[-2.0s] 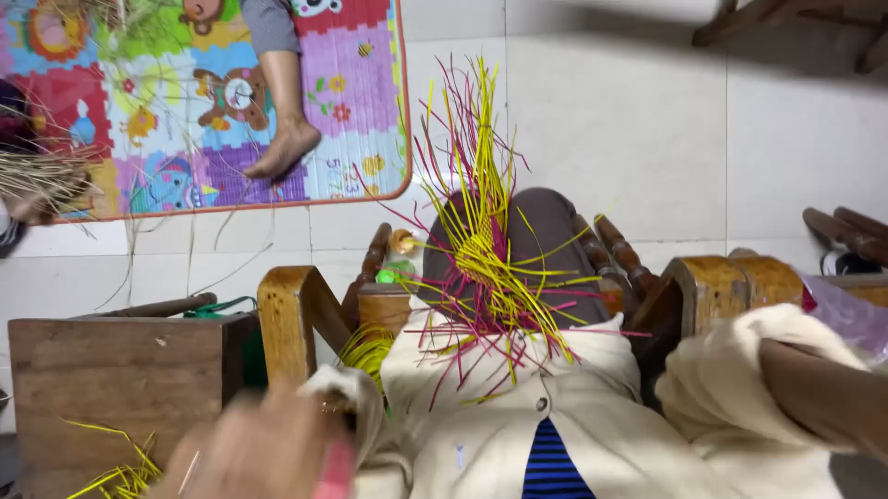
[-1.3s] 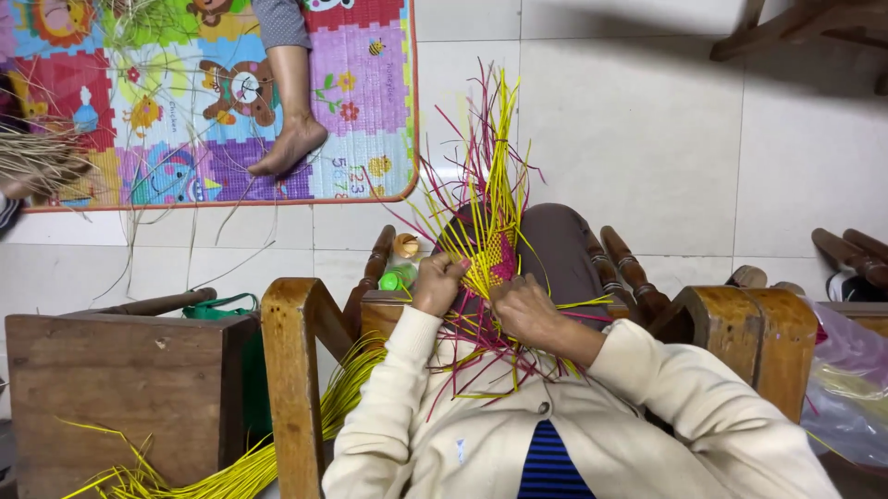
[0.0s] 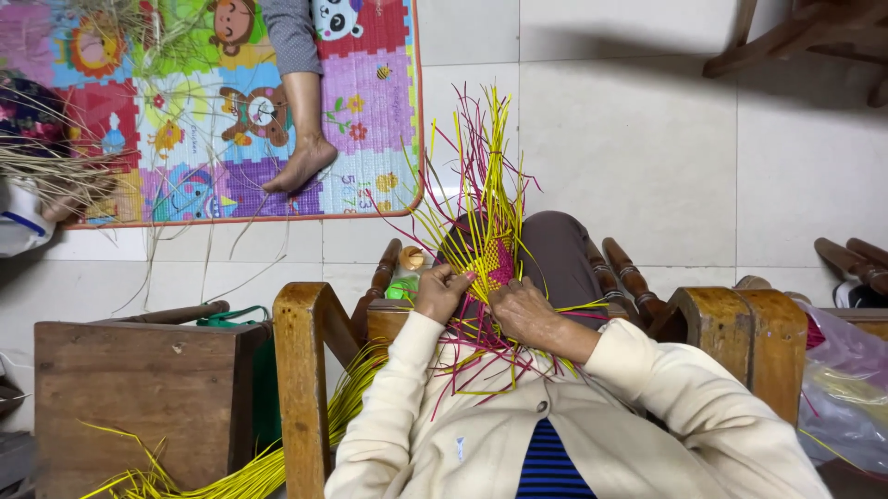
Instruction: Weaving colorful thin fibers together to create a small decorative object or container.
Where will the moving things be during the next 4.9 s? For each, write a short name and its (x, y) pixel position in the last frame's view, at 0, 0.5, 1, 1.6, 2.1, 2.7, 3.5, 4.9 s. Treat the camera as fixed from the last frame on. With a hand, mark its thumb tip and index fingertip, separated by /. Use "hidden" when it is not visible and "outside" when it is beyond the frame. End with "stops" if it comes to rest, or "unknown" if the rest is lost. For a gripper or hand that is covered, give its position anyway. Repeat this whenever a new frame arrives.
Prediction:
left hand: (468, 276)/(464, 280) (479, 284)/(471, 275) (489, 290)/(475, 277) (460, 275)/(460, 276) (456, 272)/(458, 277) (454, 271)/(457, 280) (479, 270)/(485, 258) (473, 250)/(478, 245)
right hand: (488, 311)/(498, 305) (486, 267)/(490, 264) (480, 277)/(489, 266) (477, 273)/(488, 271) (473, 311)/(490, 309) (490, 276)/(499, 289) (491, 278)/(490, 275) (496, 270)/(499, 266)

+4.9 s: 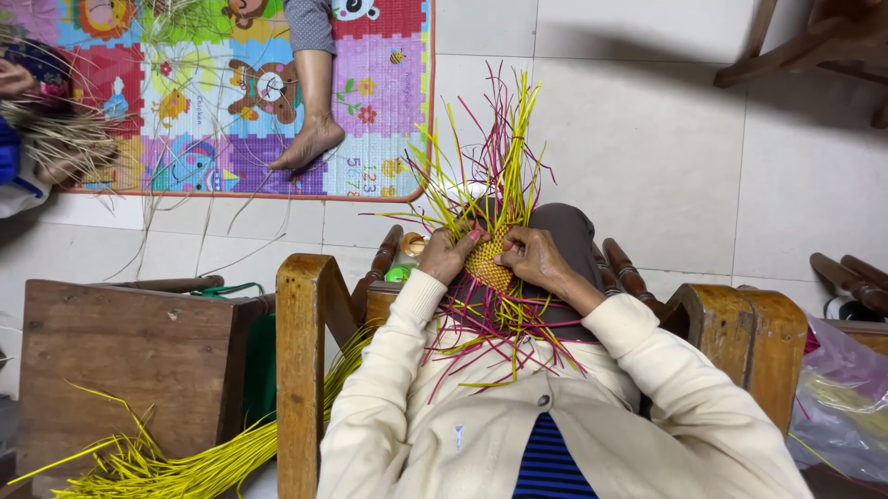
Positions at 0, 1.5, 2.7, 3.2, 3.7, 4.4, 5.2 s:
yellow and magenta woven fiber piece: (490, 261) (485, 259) (500, 262) (493, 266) (491, 256) (495, 252) (472, 261)
left hand: (481, 233)/(486, 229) (485, 231)/(490, 232) (517, 290)/(527, 258) (479, 290)/(491, 284) (483, 238)/(457, 232) (489, 252)/(482, 251) (438, 279)/(434, 280)
right hand: (502, 256)/(505, 252) (491, 262)/(499, 253) (491, 237)/(485, 231) (489, 291)/(488, 276) (485, 294)/(489, 282) (484, 303)/(484, 290) (481, 320)/(478, 312)

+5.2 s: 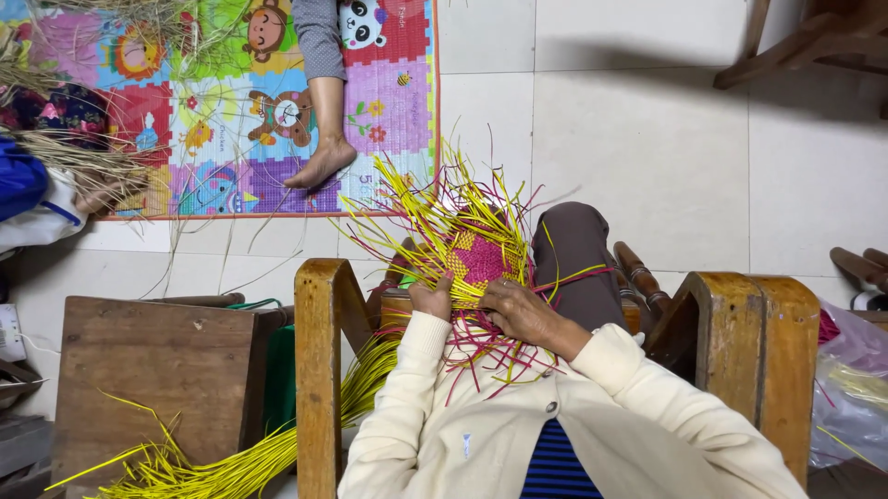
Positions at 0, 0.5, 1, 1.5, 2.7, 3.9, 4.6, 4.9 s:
yellow and magenta woven fiber piece: (479, 262) (498, 253) (507, 253) (506, 251) (509, 247) (506, 258) stops
left hand: (447, 282)/(444, 283) (469, 263)/(467, 263) (491, 258)/(486, 250) (484, 254)/(479, 239) (486, 229)/(485, 230) (451, 233)/(455, 241) (460, 227)/(461, 238) (456, 230)/(465, 243)
right hand: (489, 318)/(486, 310) (505, 305)/(501, 300) (508, 312)/(510, 306) (521, 228)/(509, 206) (517, 230)/(513, 217) (508, 246)/(523, 227) (508, 249)/(519, 228) (499, 251)/(506, 239)

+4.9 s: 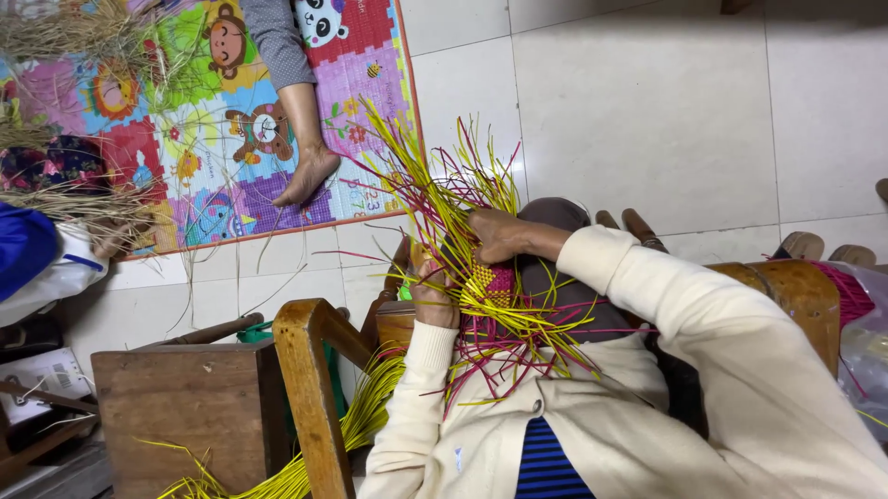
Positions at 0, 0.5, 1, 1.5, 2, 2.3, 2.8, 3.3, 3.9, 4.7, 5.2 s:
left hand: (430, 253)/(441, 266) (433, 258)/(440, 267) (433, 257)/(443, 271) (430, 256)/(438, 266) (439, 253)/(444, 264) (433, 259)/(441, 269) (424, 265)/(420, 255) (463, 283)/(451, 292) (452, 300)/(454, 284) (479, 271)/(474, 263) (472, 265)/(469, 259)
right hand: (482, 262)/(489, 248) (488, 266)/(494, 246) (482, 270)/(497, 257) (482, 261)/(496, 253) (470, 266)/(492, 247) (473, 255)/(499, 239) (476, 238)/(477, 223) (493, 266)/(499, 244) (477, 293)/(480, 270) (481, 269)/(476, 268) (429, 324)/(426, 329)

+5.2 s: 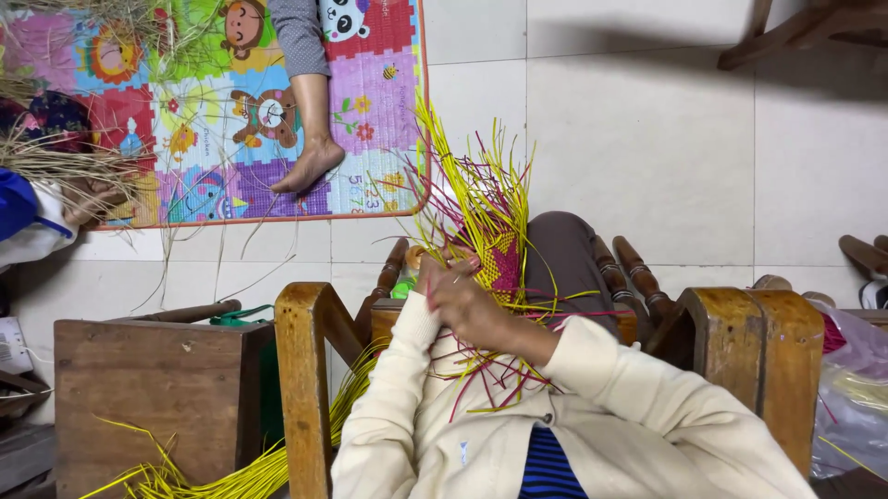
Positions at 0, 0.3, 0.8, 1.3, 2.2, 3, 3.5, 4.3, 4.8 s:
left hand: (475, 260)/(472, 254) (461, 272)/(457, 266) (471, 269)/(475, 264) (467, 269)/(470, 266) (480, 276)/(473, 275) (469, 270)/(475, 266) (482, 280)/(472, 273) (479, 265)/(471, 274) (463, 275)/(460, 278)
right hand: (434, 309)/(430, 313) (442, 316)/(432, 316) (486, 280)/(485, 287) (482, 279)/(480, 281) (480, 252)/(482, 259) (480, 270)/(477, 273) (474, 265)/(475, 256) (506, 292)/(493, 295) (501, 279)/(486, 285)

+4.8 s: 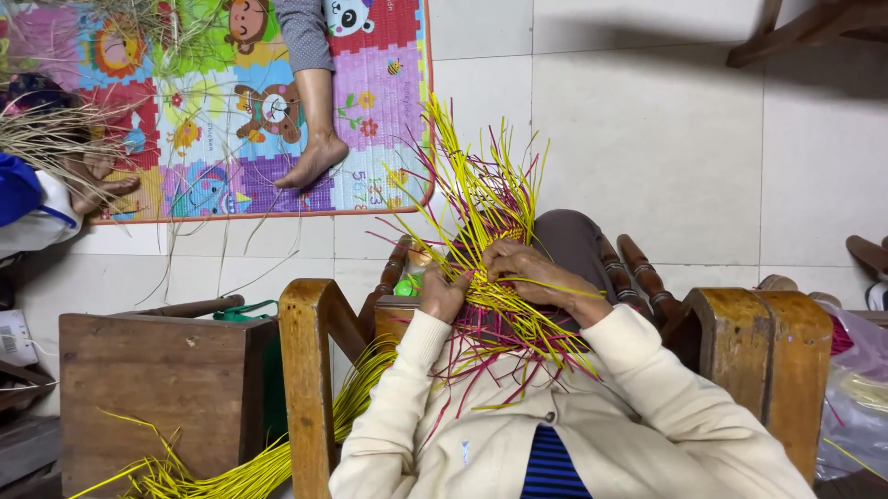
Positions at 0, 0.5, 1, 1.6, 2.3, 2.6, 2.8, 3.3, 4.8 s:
left hand: (467, 274)/(464, 277) (471, 271)/(472, 271) (476, 273)/(475, 271) (473, 267)/(477, 265) (471, 278)/(468, 278) (459, 284)/(457, 286) (464, 297)/(465, 292) (461, 284)/(467, 290) (470, 275)/(475, 276)
right hand: (505, 279)/(491, 284) (492, 283)/(476, 278) (479, 227)/(481, 227) (483, 265)/(488, 275) (489, 272)/(482, 257) (488, 278)/(486, 261) (490, 278)/(484, 262) (475, 258)/(474, 258) (469, 256)/(469, 256)

